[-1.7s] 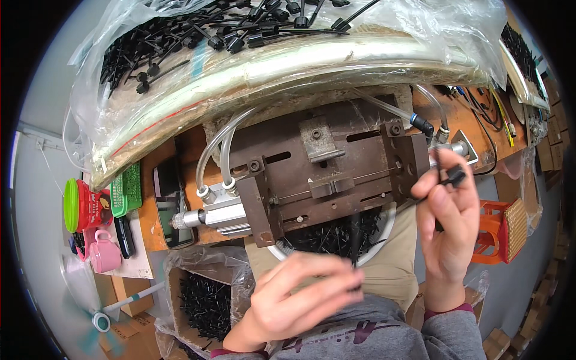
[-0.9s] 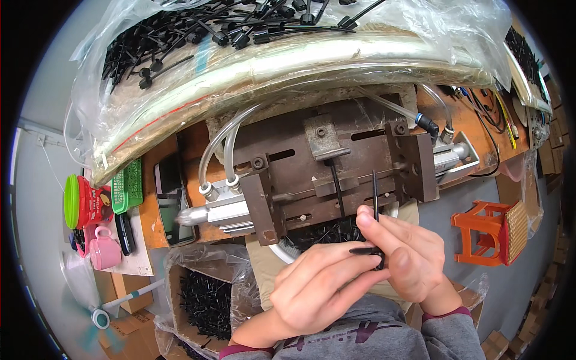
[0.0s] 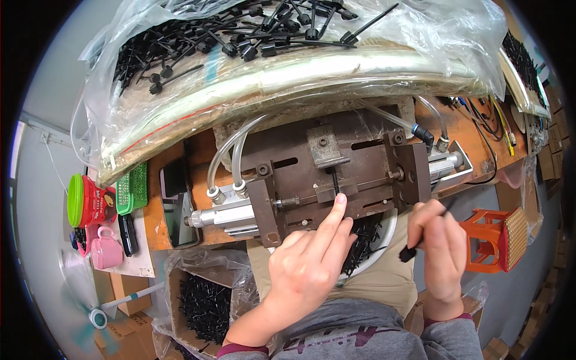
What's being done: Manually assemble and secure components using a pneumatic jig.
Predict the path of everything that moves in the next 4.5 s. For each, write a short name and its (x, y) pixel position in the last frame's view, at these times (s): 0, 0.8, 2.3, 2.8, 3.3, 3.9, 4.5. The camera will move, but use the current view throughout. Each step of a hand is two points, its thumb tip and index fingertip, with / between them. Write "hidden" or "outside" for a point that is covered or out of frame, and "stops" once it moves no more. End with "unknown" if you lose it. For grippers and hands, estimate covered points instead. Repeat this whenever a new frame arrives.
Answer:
black plastic stem with knob: (421, 239) (338, 181) hidden hidden hidden hidden hidden
black plastic stem with knob: hidden hidden (330, 216) (336, 182) (341, 199) hidden hidden
bunch of black plastic stems: hidden hidden (427, 148) (443, 199) (391, 239) (430, 248) (412, 248)
black plastic stem with knob: hidden hidden hidden hidden (369, 213) (336, 182) hidden
left hand: (348, 244)/(349, 225) (346, 238)/(346, 224) (344, 275)/(341, 249) (347, 239)/(346, 221) (374, 263)/(372, 250) (344, 243)/(346, 224) (345, 248)/(346, 230)
right hand: (429, 218)/(410, 238) (297, 33)/(255, 28) (398, 160)/(390, 144) (428, 198)/(425, 177) (383, 245)/(365, 214) (402, 232)/(419, 222) (373, 264)/(411, 205)

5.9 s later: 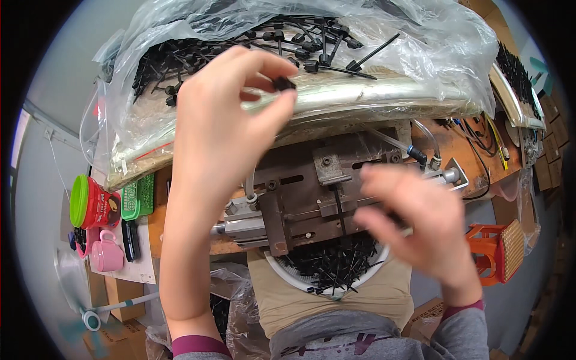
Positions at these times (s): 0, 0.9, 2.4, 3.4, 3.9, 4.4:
black plastic stem with knob: (283, 85) (343, 193) hidden hidden hidden hidden
bunch of black plastic stems: hidden (347, 67) (432, 202) (428, 234) (426, 237) (407, 236)
left hand: (288, 93)/(288, 70) (347, 250)/(348, 234) (350, 253)/(349, 236) (349, 252)/(346, 239) (345, 250)/(346, 233) (384, 293)/(381, 264)
right hand: (365, 214)/(371, 188) (365, 62)/(347, 52) (427, 215)/(428, 190) (415, 232)/(412, 224) (411, 240)/(409, 235) (392, 248)/(394, 223)

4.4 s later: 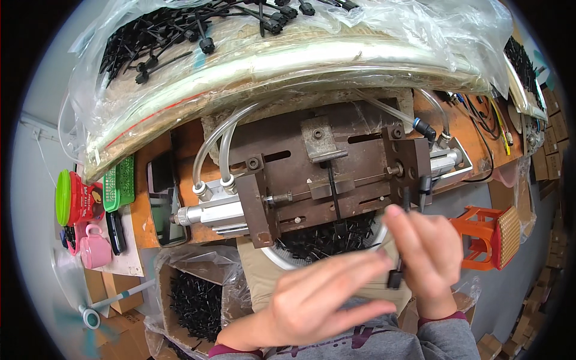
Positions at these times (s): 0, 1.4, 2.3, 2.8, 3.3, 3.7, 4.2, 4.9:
bunch of black plastic stems: hidden hidden (286, 16) outside (366, 209) (430, 217) (417, 229) (432, 214)
black plastic stem with knob: hidden hidden hidden hidden (343, 203) (332, 180) (333, 191) hidden
left hand: (382, 289)/(380, 258) (341, 244)/(341, 228) (340, 233)/(340, 217) (363, 281)/(361, 253) (342, 265)/(339, 239) (338, 243)/(343, 224) (358, 262)/(354, 216) (340, 244)/(339, 229)
right hand: (392, 237)/(395, 210) (266, 16)/outside (309, 21)/(297, 8) outside (361, 258)/(351, 232) (417, 224)/(430, 210) (422, 221)/(420, 214) (445, 203)/(438, 196)

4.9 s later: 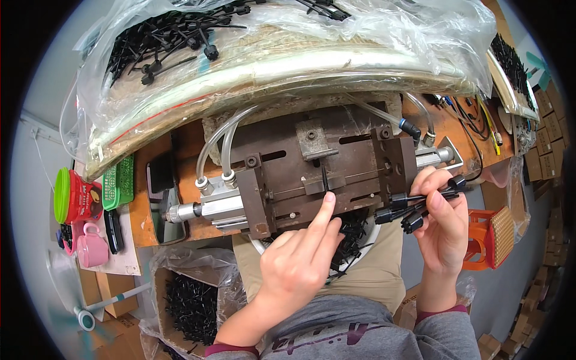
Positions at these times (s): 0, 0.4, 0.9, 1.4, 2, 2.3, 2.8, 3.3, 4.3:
bunch of black plastic stems: (419, 205) (396, 228) (393, 244) (402, 230) (432, 204) (420, 222) (364, 239) (393, 216) hidden
black plastic stem with knob: hidden hidden (346, 213) (323, 176) hidden hidden hidden hidden hidden
black plastic stem with knob: hidden hidden hidden hidden (330, 211) (323, 176) (328, 197) hidden hidden
left hand: (332, 240)/(331, 224) (342, 250)/(352, 224) (338, 266)/(351, 248) (331, 240)/(334, 220) (345, 266)/(340, 244) (334, 233)/(332, 219) (370, 286)/(363, 261) (332, 244)/(334, 224) (335, 238)/(334, 223)
right hand: (430, 195)/(423, 189) (399, 222)/(403, 213) (390, 236)/(392, 229) (404, 224)/(408, 218) (424, 209)/(428, 199) (400, 219)/(409, 213) (361, 261)/(350, 232) (379, 221)/(397, 201) (387, 231)/(398, 195)

